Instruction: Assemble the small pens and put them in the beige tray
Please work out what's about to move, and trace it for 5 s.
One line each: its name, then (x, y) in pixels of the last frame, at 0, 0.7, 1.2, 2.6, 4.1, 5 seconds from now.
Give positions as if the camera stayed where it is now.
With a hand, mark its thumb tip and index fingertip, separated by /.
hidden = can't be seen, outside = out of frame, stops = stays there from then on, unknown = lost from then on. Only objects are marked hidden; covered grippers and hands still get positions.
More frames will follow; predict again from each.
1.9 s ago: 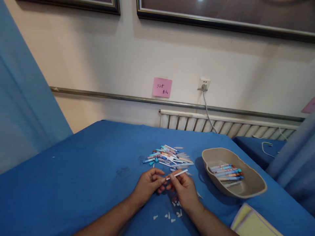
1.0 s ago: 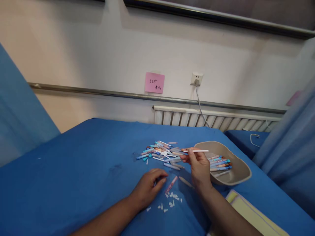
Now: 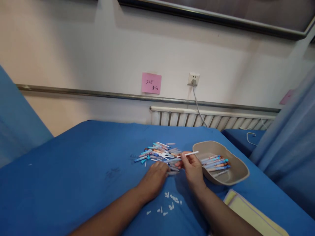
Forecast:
white pen refill: (188, 155) (186, 155) (185, 156) (184, 156) (173, 148) (173, 161)
translucent gray pen barrel: (172, 173) (169, 163) (164, 165) (164, 165) (162, 158) (162, 165)
left hand: (169, 175)/(171, 174) (169, 166)/(167, 166) (168, 167)/(168, 166) (168, 167)/(169, 164) (165, 159)/(166, 158) (169, 168)/(168, 159)
right hand: (183, 154)/(182, 154) (182, 155)/(180, 156) (181, 156)/(178, 158) (180, 156)/(178, 159) (171, 163)/(170, 163) (183, 156)/(180, 153)

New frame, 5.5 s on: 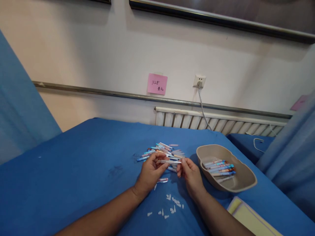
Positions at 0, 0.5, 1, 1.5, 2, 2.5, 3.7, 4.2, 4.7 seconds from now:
translucent gray pen barrel: (163, 161) (162, 160) (152, 153) (161, 167) (157, 170) (155, 157) (160, 156) (162, 161) (164, 164)
left hand: (169, 164)/(165, 157) (167, 163)/(164, 155) (158, 153)/(154, 148) (164, 162)/(166, 163) (160, 164)/(160, 166) (160, 160)/(160, 155) (164, 158)/(159, 154) (167, 164)/(163, 156) (169, 168)/(167, 158)
right hand: (183, 159)/(179, 166) (182, 159)/(179, 167) (184, 158)/(182, 166) (182, 159)/(179, 162) (185, 157)/(183, 161) (184, 157)/(182, 161) (182, 159)/(179, 161) (179, 163)/(174, 162) (177, 164)/(171, 163)

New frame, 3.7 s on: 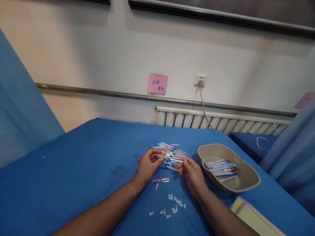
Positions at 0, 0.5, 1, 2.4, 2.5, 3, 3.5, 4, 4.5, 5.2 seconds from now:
white pen refill: (176, 160) (172, 163) (171, 165) (163, 147) (163, 147) (164, 147) (170, 157) (171, 162) hidden hidden
translucent gray pen barrel: (161, 156) (164, 160) (166, 164) (161, 157) (162, 158) (160, 159) (163, 162) (163, 164) (163, 165) (164, 167)
pink pen top: (161, 180) (161, 180) (161, 180) (158, 182) (162, 181) (164, 178) (190, 157) (181, 161) (176, 163) (178, 168)
left hand: (165, 158)/(161, 153) (169, 164)/(164, 156) (171, 168)/(168, 158) (164, 154)/(166, 154) (164, 155)/(166, 154) (162, 156)/(166, 154) (167, 161)/(168, 160) (168, 166)/(171, 164) (168, 167)/(170, 165) (170, 171)/(172, 169)
right hand: (184, 159)/(181, 161) (180, 162)/(176, 161) (179, 164)/(173, 162) (167, 186)/(161, 181) (168, 185)/(163, 182) (169, 176)/(167, 178) (195, 155)/(193, 158) (187, 157)/(186, 161) (182, 160)/(181, 161) (176, 167)/(177, 171)

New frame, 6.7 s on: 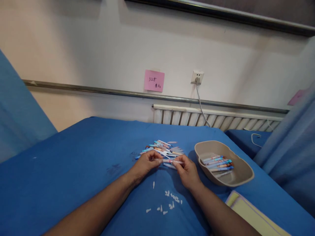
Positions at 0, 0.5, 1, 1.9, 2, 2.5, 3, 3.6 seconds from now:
left hand: (165, 161)/(162, 160) (164, 161)/(161, 160) (163, 159)/(160, 160) (164, 160)/(162, 157) (164, 160)/(162, 157) (163, 160)/(163, 157) (161, 160)/(161, 151) (162, 159)/(162, 155)
right hand: (174, 162)/(175, 164) (175, 161)/(174, 163) (175, 161)/(174, 163) (173, 161)/(174, 158) (173, 161)/(174, 157) (173, 160)/(174, 159) (172, 161)/(173, 160) (174, 159)/(176, 156)

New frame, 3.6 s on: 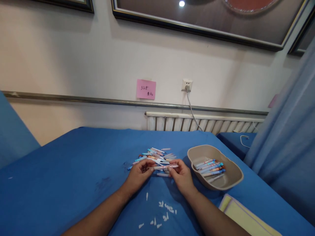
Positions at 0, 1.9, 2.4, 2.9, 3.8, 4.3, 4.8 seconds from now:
translucent gray pen barrel: (158, 168) (187, 160) (200, 170) (211, 178) stops
pink pen top: (171, 167) (192, 142) (209, 162) (223, 179) stops
white pen refill: hidden hidden hidden hidden (154, 166) (154, 166) (159, 170)
left hand: (156, 169)/(156, 164) (193, 157)/(187, 158) (216, 175)/(214, 170) (192, 162)/(188, 167) (142, 188)/(137, 198) (151, 173)/(155, 170) (155, 174)/(155, 176)
right hand: (168, 167)/(170, 164) (160, 168)/(155, 168) unknown

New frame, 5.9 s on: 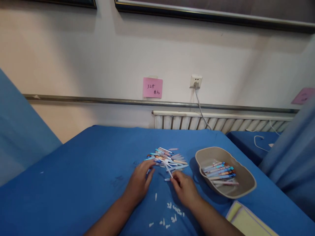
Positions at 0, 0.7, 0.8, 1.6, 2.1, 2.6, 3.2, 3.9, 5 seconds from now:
white pen refill: (169, 172) (178, 172) (179, 173) (174, 177) (172, 181) (172, 182) (192, 165) (186, 166) (182, 169)
translucent blue pen barrel: (168, 180) (168, 180) (168, 180) (168, 180) (168, 180) (168, 180) (168, 180) (168, 174) (160, 175)
left hand: (155, 172)/(158, 165) (157, 177)/(157, 180) (159, 177)/(158, 179) (164, 182)/(160, 182) (164, 184)/(160, 183) (163, 181)/(160, 183) (162, 175)/(159, 175) (166, 180)/(168, 179) (167, 180)/(170, 177)
right hand: (172, 179)/(171, 181) (174, 173)/(174, 176) (174, 173)/(175, 175) (170, 178)/(171, 180) (169, 183)/(168, 187) (169, 183)/(167, 186) (189, 165)/(188, 165) (184, 167)/(182, 169) (180, 170)/(179, 172)

